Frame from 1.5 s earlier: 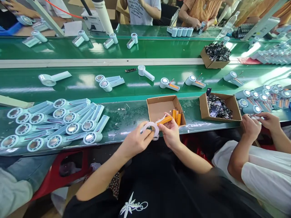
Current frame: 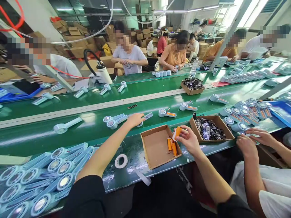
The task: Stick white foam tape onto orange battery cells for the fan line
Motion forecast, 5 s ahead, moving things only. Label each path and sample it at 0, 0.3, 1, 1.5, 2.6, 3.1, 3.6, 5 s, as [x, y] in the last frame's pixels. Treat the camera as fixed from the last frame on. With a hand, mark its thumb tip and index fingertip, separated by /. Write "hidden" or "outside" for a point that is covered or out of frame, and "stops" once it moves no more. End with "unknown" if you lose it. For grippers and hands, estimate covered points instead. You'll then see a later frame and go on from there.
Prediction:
white foam tape roll: [121, 161] [121, 161] [121, 161] [121, 161] [121, 161] [125, 167] [133, 173] [152, 154]
orange battery cell: [177, 133] [160, 117] [158, 113] [156, 117] hidden [178, 111] stops
orange battery cell: [170, 144] [170, 144] [170, 144] [170, 144] [170, 144] [170, 144] [170, 144] [160, 146]
light blue fan housing: [145, 117] [148, 119] [151, 119] [152, 118] [159, 115] [174, 109] stops
left hand: [144, 120]/[143, 120] [145, 120]/[145, 121] [149, 120]/[149, 120] unknown
right hand: [176, 138]/[180, 128] [158, 124]/[160, 114] [155, 116]/[155, 109] [155, 119]/[153, 115] [158, 120]/[158, 119] [141, 159]/[140, 146] [160, 165]/[160, 160] [157, 149]/[156, 142]

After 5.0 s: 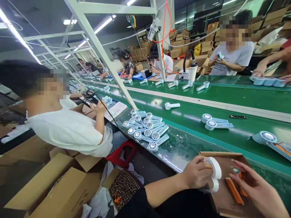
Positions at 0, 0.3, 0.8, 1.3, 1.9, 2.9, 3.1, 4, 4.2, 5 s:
white foam tape roll: [212, 168] [203, 169] [203, 168] [209, 168] hidden hidden hidden [192, 145] stops
orange battery cell: [236, 171] [237, 175] [227, 178] outside outside [281, 137] [267, 138] [273, 146] [275, 147] [284, 151]
light blue fan housing: [217, 125] [217, 125] [217, 125] [217, 125] [248, 128] [254, 138] [257, 140] [265, 145] [262, 142] [284, 141]
left hand: [209, 174]/[210, 174] [199, 171]/[205, 173] [199, 169]/[207, 173] [210, 172]/[211, 168] [237, 131]/[235, 128] [249, 136]/[248, 132] [251, 136]/[248, 131] [263, 138]/[260, 136] [262, 137]/[263, 138] [216, 144]/[214, 143]
right hand: [230, 169]/[229, 161] [225, 182]/[226, 164] [214, 183]/[213, 167] outside outside [264, 137]/[266, 129] [256, 141]/[253, 133] [258, 143]/[256, 142] [269, 143]/[266, 144] [285, 147]/[285, 144]

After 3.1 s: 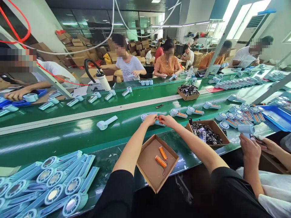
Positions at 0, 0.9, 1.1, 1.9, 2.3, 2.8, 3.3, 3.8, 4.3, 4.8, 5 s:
white foam tape roll: hidden [129, 155] [129, 155] [129, 155] [115, 165] [112, 178] [132, 179] [142, 184] [142, 174] [112, 176] hidden
orange battery cell: [160, 119] [166, 121] [167, 121] [179, 117] [186, 114] stops
orange battery cell: [161, 162] [161, 162] [161, 162] [161, 162] [161, 162] [161, 162] [153, 157] [146, 175] [153, 162] [203, 128] [201, 147]
light blue fan housing: [158, 122] [163, 122] [163, 121] [168, 115] [182, 113] stops
left hand: [158, 119]/[157, 117] [162, 118]/[161, 117] [162, 117]/[163, 117] [140, 143]/[140, 142] [119, 171]/[119, 167] [112, 184]/[114, 180] [127, 187]/[133, 183] [134, 189]/[141, 187] [139, 179]/[145, 176] [119, 184]/[118, 177] [126, 158]/[127, 155]
right hand: [160, 122]/[158, 118] [161, 122]/[161, 122] [165, 119]/[165, 120] [169, 118]/[169, 116] [140, 162]/[138, 154] [145, 194]/[147, 190] [153, 161]/[151, 154] [147, 181]/[145, 170] [150, 164]/[152, 154] [202, 129]/[204, 121] [199, 146]/[203, 138]

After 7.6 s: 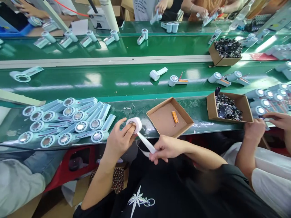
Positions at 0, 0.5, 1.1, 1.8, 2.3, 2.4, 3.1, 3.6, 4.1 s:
white foam tape roll: [134, 125] [145, 129] [149, 130] [129, 122] [126, 116] stops
orange battery cell: [175, 117] [172, 117] [158, 127] [233, 92] [239, 118] [245, 125] [170, 80] [172, 87] [174, 95]
light blue fan housing: [158, 73] [158, 73] [158, 73] [158, 73] [177, 70] [176, 70] [165, 86] [164, 87] [170, 92]
left hand: [135, 135]/[139, 129] [142, 136]/[150, 132] [147, 135]/[155, 133] [136, 131]/[136, 127] [170, 69]/[166, 66] [172, 71]/[169, 68] [162, 84]/[161, 86] [162, 81]/[162, 84] [142, 119]/[144, 116]
right hand: [151, 162]/[154, 164] [170, 119]/[166, 113] [158, 132]/[158, 125] [210, 100]/[217, 90] [226, 120]/[239, 109] [235, 126]/[249, 114] [168, 82]/[167, 77] [164, 92]/[162, 88] [186, 113]/[186, 104]

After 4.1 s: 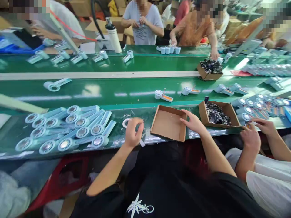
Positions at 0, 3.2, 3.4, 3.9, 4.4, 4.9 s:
white foam tape roll: [127, 123] hidden [129, 153] [104, 160] [121, 164] [124, 124]
small open cardboard box: [169, 123] [171, 141] [171, 142] [170, 141] [170, 140] [155, 187]
right hand: [180, 119]/[180, 111] [182, 130]/[180, 127] [181, 130]/[179, 128] [181, 131]/[179, 127] [181, 131]/[179, 127] [164, 153]/[161, 150]

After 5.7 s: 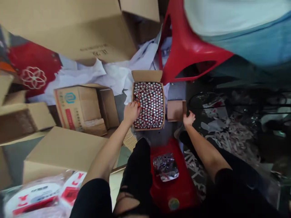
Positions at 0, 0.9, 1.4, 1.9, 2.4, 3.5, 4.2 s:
small open cardboard box: [176, 110] [160, 109] stops
bunch of orange battery cells: [138, 104] [138, 104] [138, 104] [138, 101] [148, 102] hidden [168, 112]
left hand: [140, 109]/[139, 106] [135, 110]/[138, 109] [136, 115]/[135, 111] [136, 112]/[136, 110] [138, 111]/[138, 109] [140, 108]/[139, 108] [141, 111]/[139, 107]
right hand: [185, 114]/[188, 110] [142, 108]/[138, 102] [136, 106]/[135, 100] [136, 107]/[137, 104] [148, 102]/[151, 103] [142, 108]/[139, 105] [142, 110]/[139, 105]

